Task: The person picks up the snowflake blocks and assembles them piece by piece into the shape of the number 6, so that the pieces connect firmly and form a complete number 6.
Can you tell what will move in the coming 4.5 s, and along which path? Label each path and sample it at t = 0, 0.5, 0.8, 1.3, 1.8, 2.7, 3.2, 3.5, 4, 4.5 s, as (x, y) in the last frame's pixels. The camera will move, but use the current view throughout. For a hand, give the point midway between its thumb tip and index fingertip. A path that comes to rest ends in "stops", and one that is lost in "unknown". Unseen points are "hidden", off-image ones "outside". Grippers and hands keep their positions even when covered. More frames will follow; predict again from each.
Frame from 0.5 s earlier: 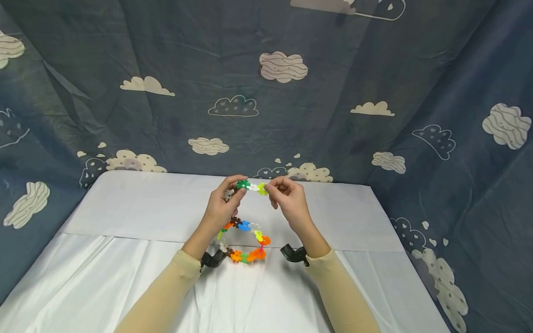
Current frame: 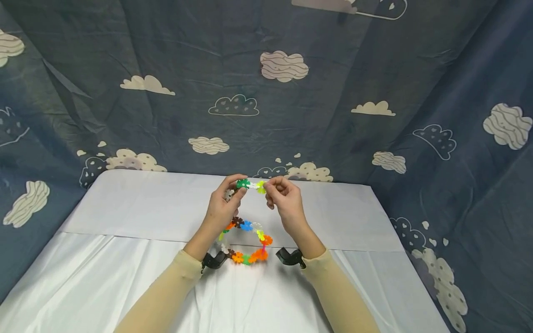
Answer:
multicolored snowflake block assembly: (245, 228) (235, 218) (236, 218) (241, 221) (246, 226) (248, 227) (248, 228) (249, 229) (250, 229) (245, 224)
yellow-green snowflake block: (261, 187) (244, 173) (245, 173) (252, 178) (260, 184) (263, 187) (263, 187) (264, 188) (263, 186) (253, 180)
white snowflake block: hidden (286, 216) (286, 215) (284, 190) (275, 187) (272, 188) (271, 189) (272, 191) (272, 189) (262, 181)
left hand: (254, 182) (238, 172) (238, 172) (244, 175) (251, 179) (256, 181) (256, 182) (257, 183) (256, 182) (247, 179)
right hand: (274, 184) (296, 199) (295, 214) (289, 193) (282, 191) (283, 189) (282, 190) (281, 191) (280, 187) (275, 223)

